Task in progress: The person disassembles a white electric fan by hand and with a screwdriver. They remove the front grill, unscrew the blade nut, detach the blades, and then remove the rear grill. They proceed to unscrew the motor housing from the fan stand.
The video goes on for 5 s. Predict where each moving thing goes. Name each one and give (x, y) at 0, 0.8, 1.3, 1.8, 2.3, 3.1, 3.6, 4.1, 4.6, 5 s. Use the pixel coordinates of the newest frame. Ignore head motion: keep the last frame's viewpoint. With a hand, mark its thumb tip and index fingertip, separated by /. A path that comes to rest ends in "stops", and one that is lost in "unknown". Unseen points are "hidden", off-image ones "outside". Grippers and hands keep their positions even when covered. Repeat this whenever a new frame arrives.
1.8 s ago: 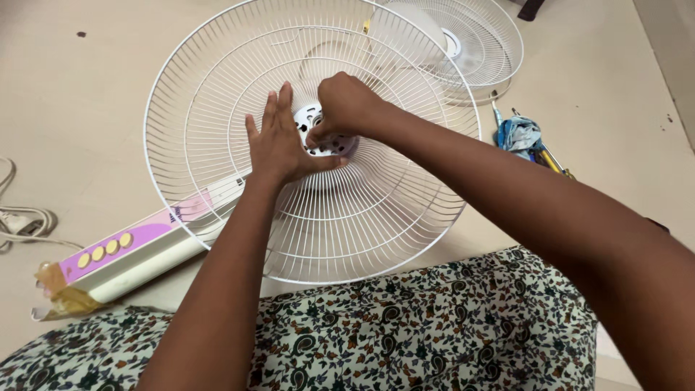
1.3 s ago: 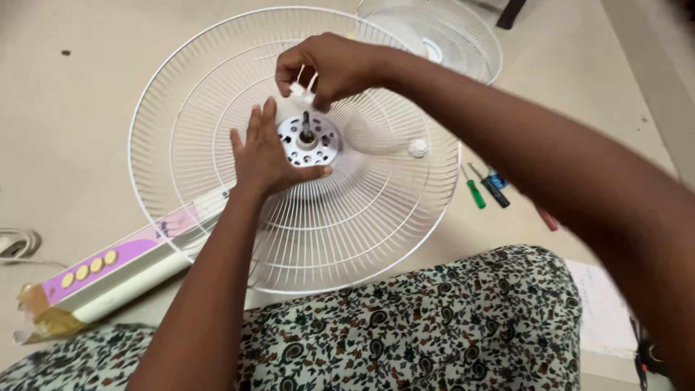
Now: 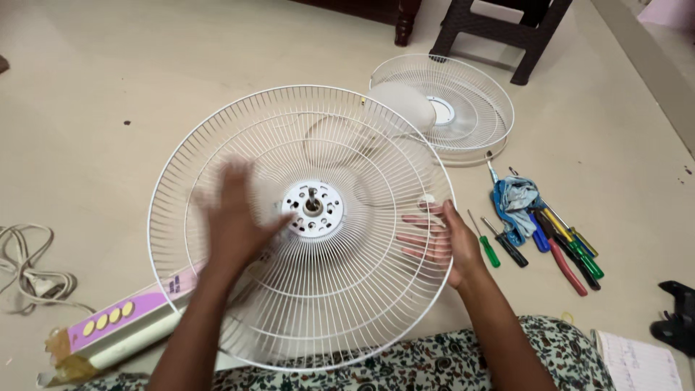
white wire rear fan grill with perforated hub: (309, 217) (285, 178) (272, 132) (281, 82) (256, 96) stops
white fan stand with motor and purple control panel: (179, 293) (179, 293) (176, 278) (171, 280) (177, 266) (170, 258) (176, 264) (191, 255) (210, 249) (212, 244)
left hand: (291, 223)/(240, 167) (133, 199)/(159, 186) (248, 250)/(235, 219) (244, 263)/(233, 227) (249, 260)/(244, 220) (245, 255)/(239, 221) (252, 261)/(246, 231) (289, 235)/(254, 169) (313, 239)/(289, 166) (301, 229)/(267, 164)
right hand: (450, 198)/(420, 202) (429, 163)/(402, 166) (429, 143)/(395, 147) (382, 96)/(363, 104) (332, 103)/(327, 110) (325, 155)/(314, 161) (303, 243)/(325, 186) (300, 207)/(321, 166) (307, 222)/(328, 177) (364, 200)/(372, 181)

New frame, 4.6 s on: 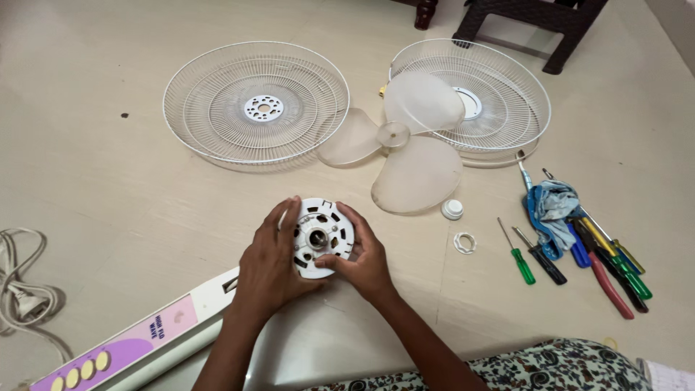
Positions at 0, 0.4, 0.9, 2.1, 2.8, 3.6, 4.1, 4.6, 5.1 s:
white fan stand with motor and purple control panel: (204, 304) (206, 297) (207, 298) (190, 306) (182, 313) (185, 308) (182, 310) (176, 312) (176, 313)
small green-handled screwdriver: (519, 258) (519, 258) (515, 250) (349, 232) (319, 205) (293, 206) (289, 210) (289, 207) (304, 198)
left hand: (324, 281)/(295, 198) (311, 270)/(269, 196) (319, 262)/(277, 193) (316, 265)/(275, 195) (313, 266)/(273, 197) (313, 263)/(275, 196) (311, 265)/(274, 196) (308, 265)/(269, 198) (307, 270)/(271, 199)
right hand: (317, 262)/(340, 205) (381, 227)/(389, 204) (512, 256)/(519, 253) (351, 233)/(350, 233) (324, 196)/(349, 206) (314, 197)/(334, 189) (304, 199)/(323, 176) (313, 203)/(340, 187) (322, 198)/(348, 181)

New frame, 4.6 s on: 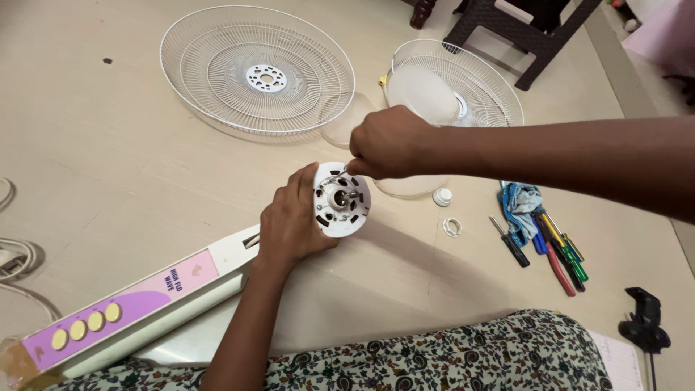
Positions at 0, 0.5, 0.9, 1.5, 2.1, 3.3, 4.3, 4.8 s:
small green-handled screwdriver: (346, 171) (362, 164) (364, 164) (357, 163) (362, 156) (367, 152) (368, 156) (360, 151)
right hand: (354, 173)/(379, 162) (363, 169)/(386, 157) (373, 167)/(387, 169) (364, 163)/(374, 152) (362, 158)/(374, 144) (378, 144)/(391, 141) (376, 147)/(396, 153) (366, 143)/(381, 132)

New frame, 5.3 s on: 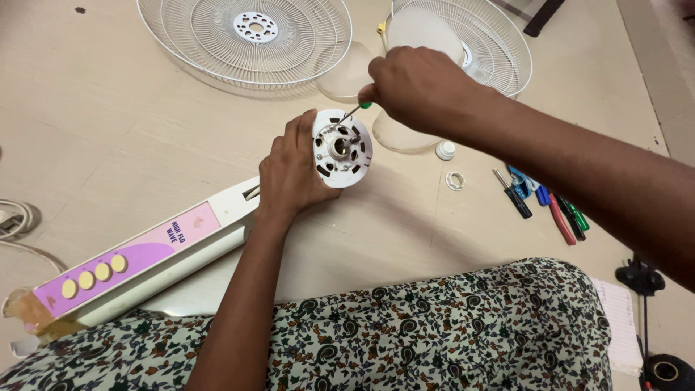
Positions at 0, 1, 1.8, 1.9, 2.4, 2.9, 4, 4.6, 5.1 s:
small green-handled screwdriver: (364, 104) (365, 100) (399, 66) (395, 58) (340, 128) (322, 131) (333, 152) (335, 133) (444, 165)
right hand: (359, 96)/(388, 86) (371, 105)/(374, 85) (404, 98)/(416, 88) (388, 109)/(409, 97) (340, 137)/(337, 127) (343, 146)/(331, 125) (340, 140)/(330, 130) (340, 138)/(338, 123) (427, 180)/(439, 178)

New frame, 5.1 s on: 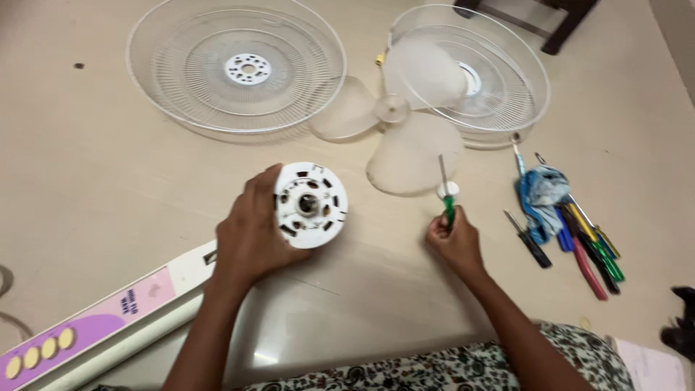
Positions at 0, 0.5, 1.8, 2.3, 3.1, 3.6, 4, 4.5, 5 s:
small green-handled screwdriver: (448, 204) (457, 198) (361, 200) (334, 190) (340, 185) (332, 183) (339, 178) (334, 177) (329, 171)
left hand: (314, 243)/(276, 164) (318, 244)/(281, 169) (314, 243)/(277, 169) (310, 238)/(273, 167) (307, 246)/(278, 164) (305, 242)/(272, 158) (307, 245)/(275, 159) (304, 240)/(272, 156) (304, 239)/(268, 153)
right hand: (430, 222)/(444, 220) (445, 206)/(438, 204) (368, 200)/(392, 206) (338, 180)/(355, 164) (356, 176)/(382, 161) (359, 172)/(384, 158) (358, 169)/(377, 163) (364, 158)/(375, 150) (354, 144)/(364, 133)

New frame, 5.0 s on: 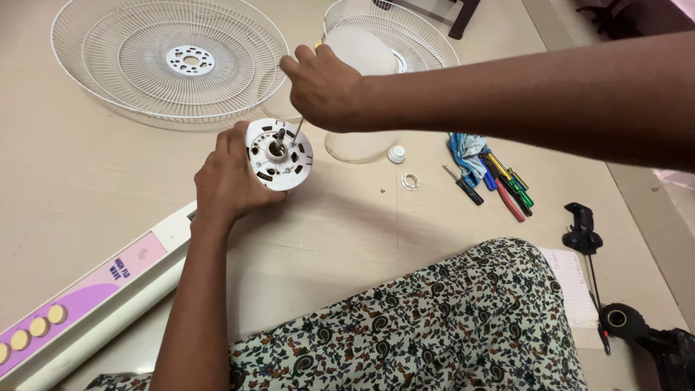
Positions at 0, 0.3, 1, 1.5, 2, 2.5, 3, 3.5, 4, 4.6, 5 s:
small green-handled screwdriver: (300, 126) (299, 129) (296, 124) (298, 124) (302, 113) (328, 302) (311, 298) (361, 148) (342, 146) (337, 143) (306, 111)
right hand: (315, 108)/(322, 99) (307, 107)/(315, 97) (297, 115)/(305, 101) (301, 107)/(310, 98) (307, 107)/(299, 101) (336, 215)/(326, 195) (323, 295)/(320, 282) (374, 159)/(375, 153) (351, 151)/(357, 148) (346, 145)/(355, 147) (317, 111)/(320, 107)

